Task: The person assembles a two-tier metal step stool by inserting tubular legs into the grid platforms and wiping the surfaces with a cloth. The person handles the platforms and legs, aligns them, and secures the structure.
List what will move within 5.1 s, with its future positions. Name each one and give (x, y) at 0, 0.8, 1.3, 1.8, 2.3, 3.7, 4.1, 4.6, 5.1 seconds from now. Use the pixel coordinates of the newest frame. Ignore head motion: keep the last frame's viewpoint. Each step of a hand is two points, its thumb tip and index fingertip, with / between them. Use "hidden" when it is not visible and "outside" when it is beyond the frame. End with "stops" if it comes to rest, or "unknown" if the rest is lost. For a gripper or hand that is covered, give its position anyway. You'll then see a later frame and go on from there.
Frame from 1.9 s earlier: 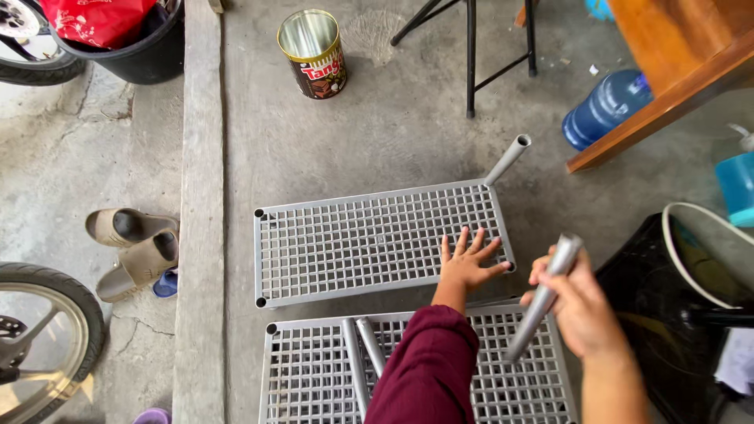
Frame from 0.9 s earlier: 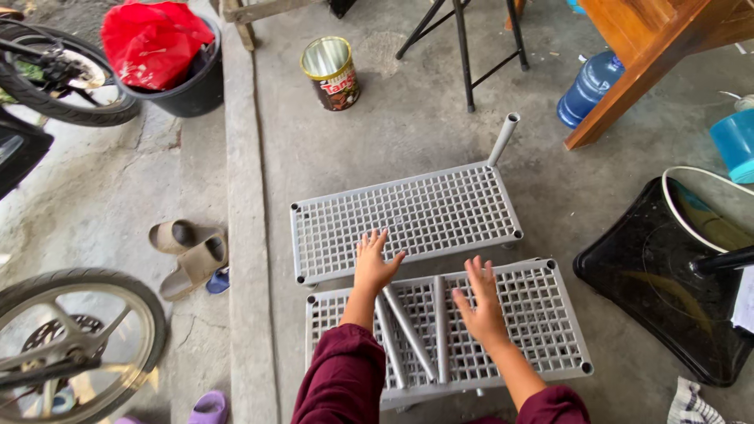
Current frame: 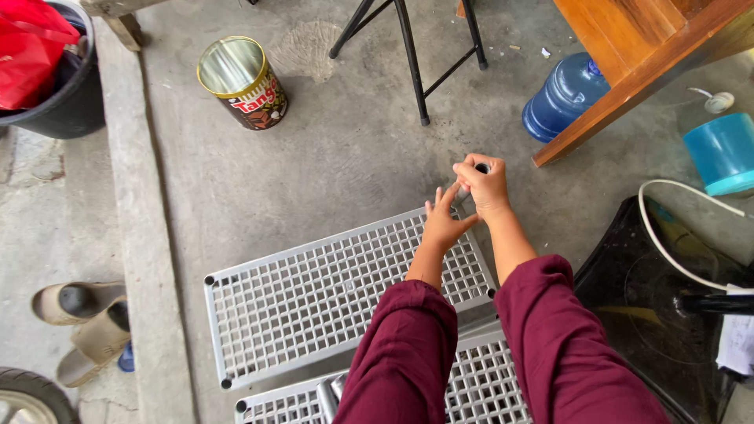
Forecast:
gray tubular leg: (469, 186) (474, 186) (562, 165) (443, 419) outside outside outside outside outside
gray tubular leg: (328, 403) (328, 403) (328, 403) outside outside outside outside outside outside
gray grid platform: (395, 403) (395, 403) (395, 403) (395, 403) (395, 403) (411, 407) outside outside outside
left hand: (482, 222)/(459, 182) (477, 241)/(454, 197) (480, 234)/(457, 184) (444, 246)/(430, 220) (378, 422)/(323, 386) outside outside outside outside/(339, 420)
right hand: (457, 167)/(467, 180) (468, 164)/(481, 180) (594, 115)/(608, 140) (435, 400)/(457, 353) (411, 408)/(413, 367) (548, 376)/(559, 365) (553, 387)/(561, 375) outside outside/(381, 412)

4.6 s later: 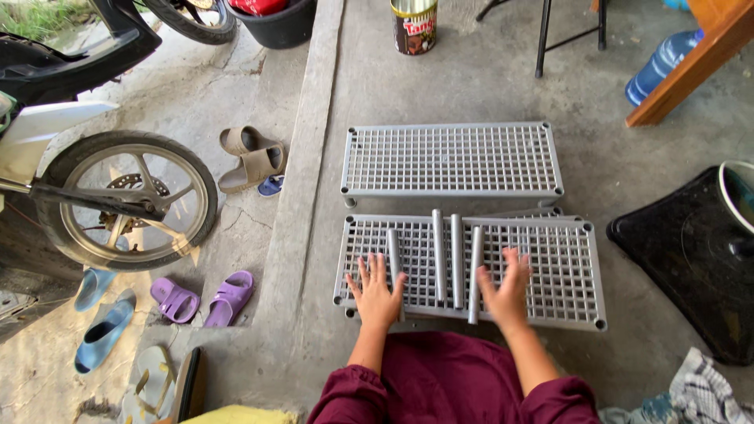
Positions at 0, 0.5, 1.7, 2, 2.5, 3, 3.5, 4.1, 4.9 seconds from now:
gray tubular leg: (476, 274) (457, 243) (457, 252) stops
gray tubular leg: (396, 273) (422, 236) (421, 256) stops
black-and-white checked cloth: hidden hidden (729, 412) (719, 420) outside (708, 398) (642, 373) hidden hidden
teal and gray patterned cloth: (642, 413) (642, 413) (642, 413) (642, 413) outside outside outside hidden hidden
left hand: (402, 275)/(380, 253) (432, 250)/(413, 225) (366, 327)/(348, 300) (366, 331)/(347, 302) (364, 333)/(346, 300) (364, 332)/(347, 301) (359, 332)/(348, 306) (364, 193)/(336, 177) (345, 196)/(348, 157)
right hand: (480, 273)/(508, 253) (444, 245)/(446, 224) (682, 407)/(738, 415) (696, 404)/(747, 414) (741, 408)/outside outside (603, 414)/(635, 394) (564, 182)/(583, 168) (530, 192)/(526, 150)

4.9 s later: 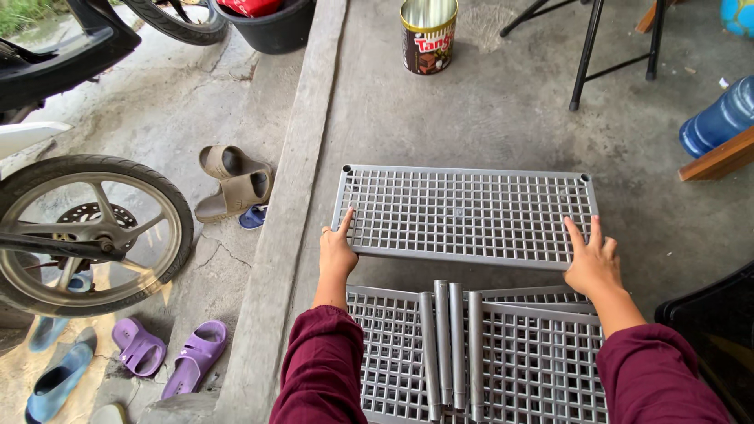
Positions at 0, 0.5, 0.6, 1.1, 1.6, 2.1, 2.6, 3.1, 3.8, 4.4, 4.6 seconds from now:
gray grid platform with short feet: (465, 217) (459, 179) (465, 179) (467, 201) (475, 123) (477, 188) (464, 218) (470, 223) stops
left hand: (344, 254)/(350, 208) (308, 168)/(290, 144) (304, 161)/(294, 150) (314, 175)/(303, 178) (298, 197)/(298, 178) (327, 234)/(327, 223) (339, 265)/(341, 246) (408, 217)/(380, 192) (442, 246)/(428, 213) (347, 280)/(328, 264) (366, 296)/(339, 274)
right hand: (569, 268)/(568, 218) (617, 185)/(619, 174) (623, 172)/(645, 159) (618, 178)/(635, 171) (655, 165)/(689, 156) (612, 235)/(653, 215) (583, 276)/(604, 256) (528, 221)/(564, 188) (473, 231)/(484, 206) (590, 273)/(616, 250) (585, 295)/(619, 270)

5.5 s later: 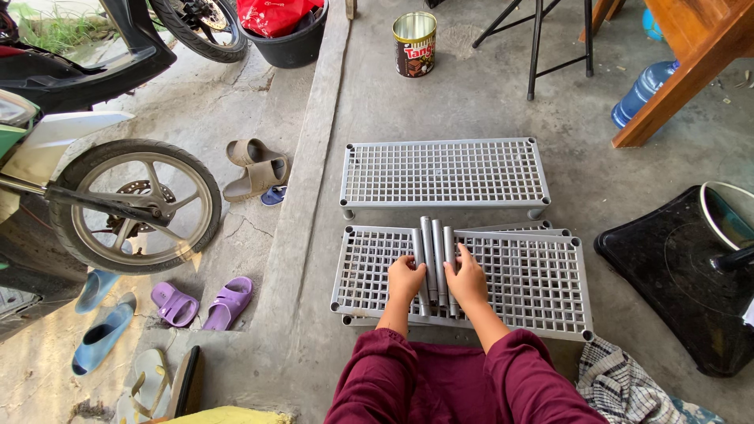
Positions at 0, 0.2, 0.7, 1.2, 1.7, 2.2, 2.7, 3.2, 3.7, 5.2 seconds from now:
gray tubular leg: (450, 271) (453, 254) (467, 166) (458, 259) (453, 260) hidden hidden hidden hidden hidden
gray tubular leg: (421, 272) (415, 250) (421, 173) (414, 260) (413, 266) (369, 192) (353, 126) (348, 123) (337, 120) (335, 121)
left hand: (423, 266)/(412, 259) (414, 243)/(406, 236) (420, 170)/(418, 160) (416, 252)/(409, 247) (416, 259)/(408, 256) (369, 196)/(366, 186) (362, 187)/(356, 173) (361, 172)/(354, 161) (361, 171)/(354, 161) (355, 171)/(348, 160)
right hand: (447, 264)/(460, 245) (452, 247)/(462, 232) (469, 161)/(470, 146) (455, 249)/(461, 237) (450, 256)/(458, 244) (382, 188)/(388, 168) (353, 127)/(358, 117) (346, 120)/(355, 109) (333, 117)/(341, 111) (331, 125)/(337, 115)

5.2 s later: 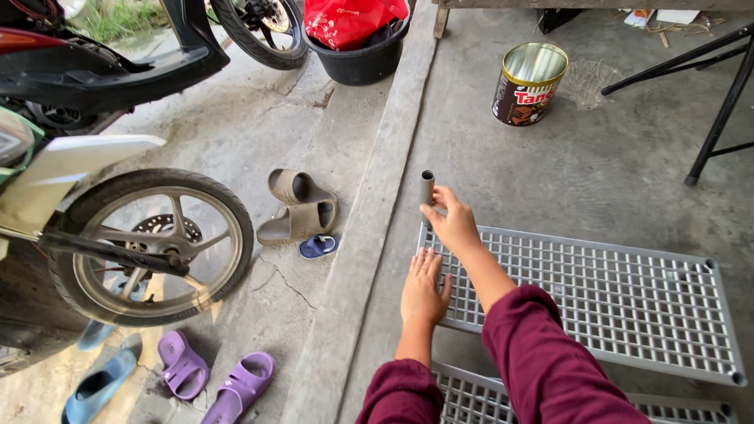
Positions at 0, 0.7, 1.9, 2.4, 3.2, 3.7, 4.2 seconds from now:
left hand: (446, 272)/(436, 252) outside/(527, 379) outside/(532, 394) outside/(529, 395) stops
right hand: (422, 207)/(432, 191) outside/(574, 401) outside/(582, 410) outside/(605, 422) outside/(607, 422) outside outside

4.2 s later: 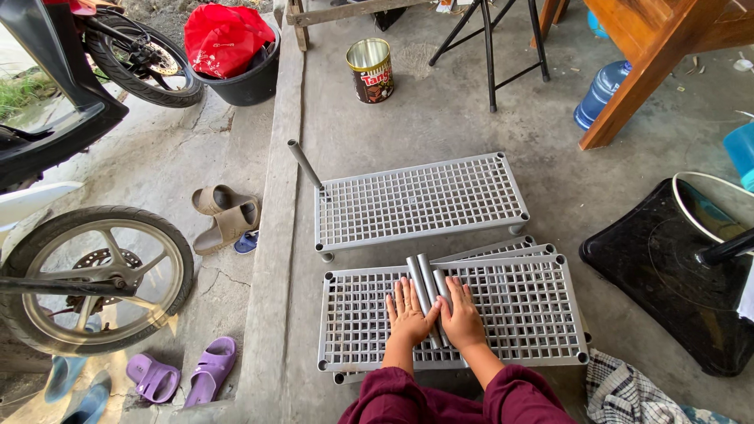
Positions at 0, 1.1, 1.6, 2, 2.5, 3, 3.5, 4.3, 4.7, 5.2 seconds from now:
gray tubular leg: (447, 303) (478, 266) (508, 122) (508, 111) (506, 112) (505, 108) (506, 111) (498, 108) (497, 120) (503, 116)
left hand: (440, 304)/(408, 282) (426, 280)/(396, 268) (449, 202)/(419, 193) (487, 172)/(457, 163) (494, 193)/(466, 184) (458, 233)/(437, 199) (454, 236)/(436, 200) stops
right hand: (441, 298)/(448, 278) (469, 246)/(482, 230) (507, 128)/(519, 119) (508, 122)/(519, 111) (505, 121)/(513, 113) (504, 120)/(513, 114) (501, 125)/(509, 119) (493, 119)/(503, 111) (493, 128)/(502, 123) (504, 125)/(515, 121)

